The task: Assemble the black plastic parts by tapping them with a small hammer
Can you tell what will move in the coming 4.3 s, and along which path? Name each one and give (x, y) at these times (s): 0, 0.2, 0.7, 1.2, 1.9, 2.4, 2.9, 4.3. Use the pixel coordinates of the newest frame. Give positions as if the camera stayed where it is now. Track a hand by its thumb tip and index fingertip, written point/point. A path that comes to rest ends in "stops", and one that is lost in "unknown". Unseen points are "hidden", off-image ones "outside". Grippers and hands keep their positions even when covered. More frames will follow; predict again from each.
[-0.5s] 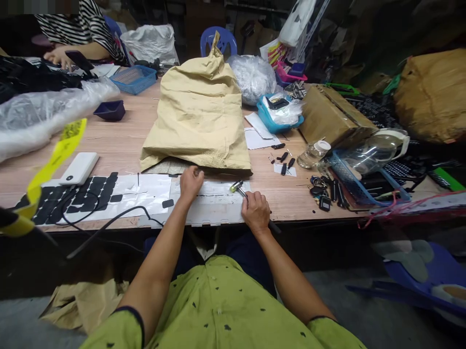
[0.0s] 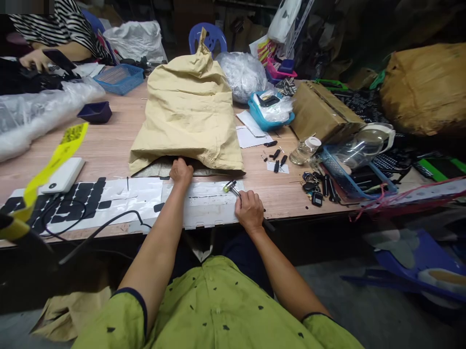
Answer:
small hammer with yellow-green head: (234, 192) (234, 192) (237, 193) (225, 206) (238, 191) (236, 193) (233, 192) (232, 192)
black plastic part: hidden (186, 173) (213, 202) (212, 202) (212, 199) (209, 199) (201, 249) hidden
left hand: (188, 166)/(186, 164) (189, 176)/(187, 175) (209, 205)/(210, 200) (210, 205)/(211, 200) (208, 199)/(210, 200) (202, 196)/(201, 208) (201, 247)/(204, 244) (202, 195)/(201, 192)
right hand: (240, 198)/(238, 195) (239, 197)/(237, 195) (240, 200)/(235, 197) (230, 211)/(223, 209) (242, 197)/(239, 195) (240, 198)/(239, 196) (238, 198)/(237, 195) (236, 198)/(235, 196)

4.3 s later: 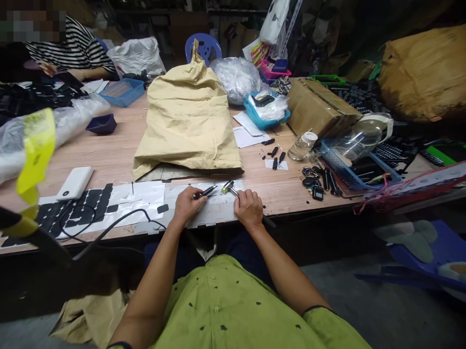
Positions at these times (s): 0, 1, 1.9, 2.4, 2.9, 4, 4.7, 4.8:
small hammer with yellow-green head: (233, 192) (225, 206) (241, 190) stops
black plastic part: (205, 192) (211, 202) (209, 194) (210, 200) (197, 243) hidden hidden hidden
left hand: (204, 196)/(203, 193) (211, 204)/(212, 200) (201, 195)/(204, 205) (205, 199)/(200, 209) (203, 241)/(200, 243) (201, 167)/(197, 167) (207, 203)/(208, 199) (209, 204)/(210, 200)
right hand: (238, 197)/(236, 196) (230, 212)/(222, 203) (247, 196)/(244, 190) stops

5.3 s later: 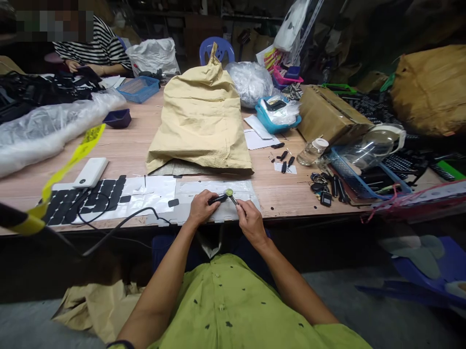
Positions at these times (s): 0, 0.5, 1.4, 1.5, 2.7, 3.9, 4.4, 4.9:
small hammer with yellow-green head: (233, 200) (229, 203) (242, 190) (242, 190) (240, 191) (229, 198) (220, 202) (239, 193)
black plastic part: (218, 199) (216, 200) (207, 238) (204, 241) hidden hidden hidden hidden
left hand: (216, 202)/(219, 198) (216, 202)/(219, 197) (210, 236)/(211, 235) (208, 238)/(209, 238) (213, 172)/(210, 172) (213, 201)/(214, 197) stops
right hand: (238, 206)/(231, 202) (233, 206)/(226, 204) (247, 195)/(245, 191) (247, 195)/(245, 191) (245, 195)/(243, 193) (235, 205)/(229, 200) (227, 207)/(221, 203) (244, 197)/(242, 193)

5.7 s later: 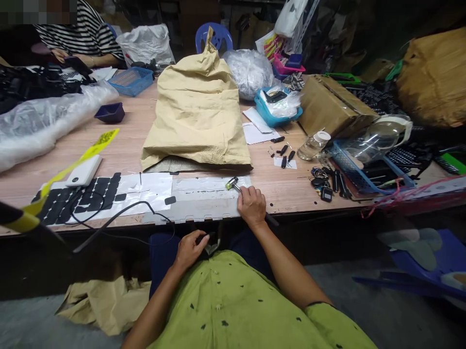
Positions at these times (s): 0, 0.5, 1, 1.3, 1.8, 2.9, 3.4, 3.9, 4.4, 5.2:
black plastic part: hidden hidden hidden (211, 182) (213, 192) (214, 193) (215, 229) hidden hidden hidden
left hand: (208, 237)/(207, 238) (224, 177)/(224, 178) (224, 166)/(223, 165) (211, 184)/(210, 180) (212, 195)/(213, 192) (213, 194)/(215, 192) (213, 229)/(215, 226) (217, 229)/(217, 231) (220, 150)/(222, 150) (213, 171)/(211, 170)

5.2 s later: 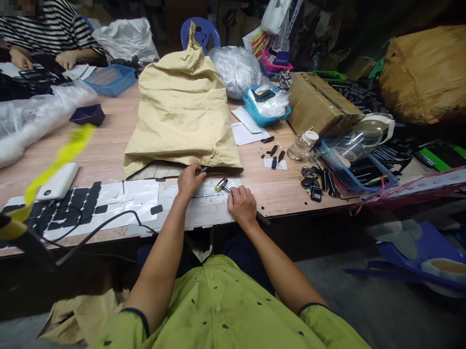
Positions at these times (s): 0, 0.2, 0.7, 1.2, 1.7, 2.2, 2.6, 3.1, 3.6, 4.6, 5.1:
small hammer with yellow-green head: (226, 190) (226, 190) (230, 189) (219, 200) (214, 201) (232, 188) (231, 188) (230, 188) (229, 188) (229, 189) (219, 204)
black plastic part: (201, 170) (204, 196) (208, 198) (205, 199) (206, 198) (207, 197) (204, 215) hidden hidden hidden hidden
left hand: (203, 174)/(202, 173) (200, 198)/(201, 194) (204, 201)/(204, 198) (204, 202)/(205, 197) (205, 202)/(207, 198) (201, 197)/(203, 202) (200, 217)/(201, 219) (207, 241)/(207, 240) (202, 162)/(200, 163) (206, 205)/(206, 199) (207, 203)/(206, 199)
right hand: (231, 194)/(229, 192) (231, 193)/(229, 191) (233, 193)/(230, 190) (224, 204)/(219, 200) (219, 204)/(215, 201) (236, 192)/(234, 189) (235, 192)/(233, 189) (234, 193)/(233, 189) (233, 194)/(232, 191) (233, 192)/(231, 189) (224, 209)/(217, 205)

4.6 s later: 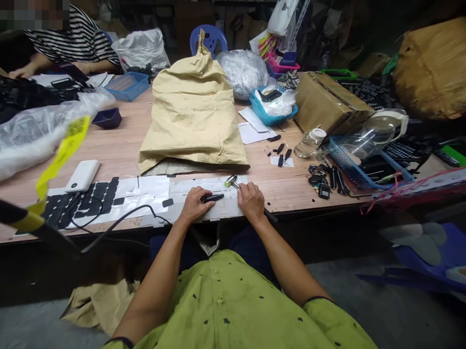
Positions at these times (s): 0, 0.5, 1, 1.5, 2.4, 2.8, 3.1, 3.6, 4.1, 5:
small hammer with yellow-green head: (236, 186) (226, 200) (218, 202) (237, 189) (236, 187) (234, 188) (234, 190) (233, 189) (234, 188) (228, 198)
left hand: (213, 201)/(213, 196) (214, 200)/(214, 196) (214, 200)/(214, 198) (209, 191)/(208, 201) (213, 235)/(215, 234) (221, 161)/(220, 167) (217, 150)/(214, 150) (219, 165)/(217, 164) (213, 200)/(212, 197) (215, 199)/(215, 195)
right hand: (240, 189)/(238, 187) (230, 204)/(224, 201) (224, 205)/(218, 203) (242, 192)/(240, 189) (240, 192)/(239, 190) (239, 193)/(237, 191) (237, 194)/(236, 192) (237, 193)/(236, 193) (238, 192)/(237, 190) (231, 202)/(224, 199)

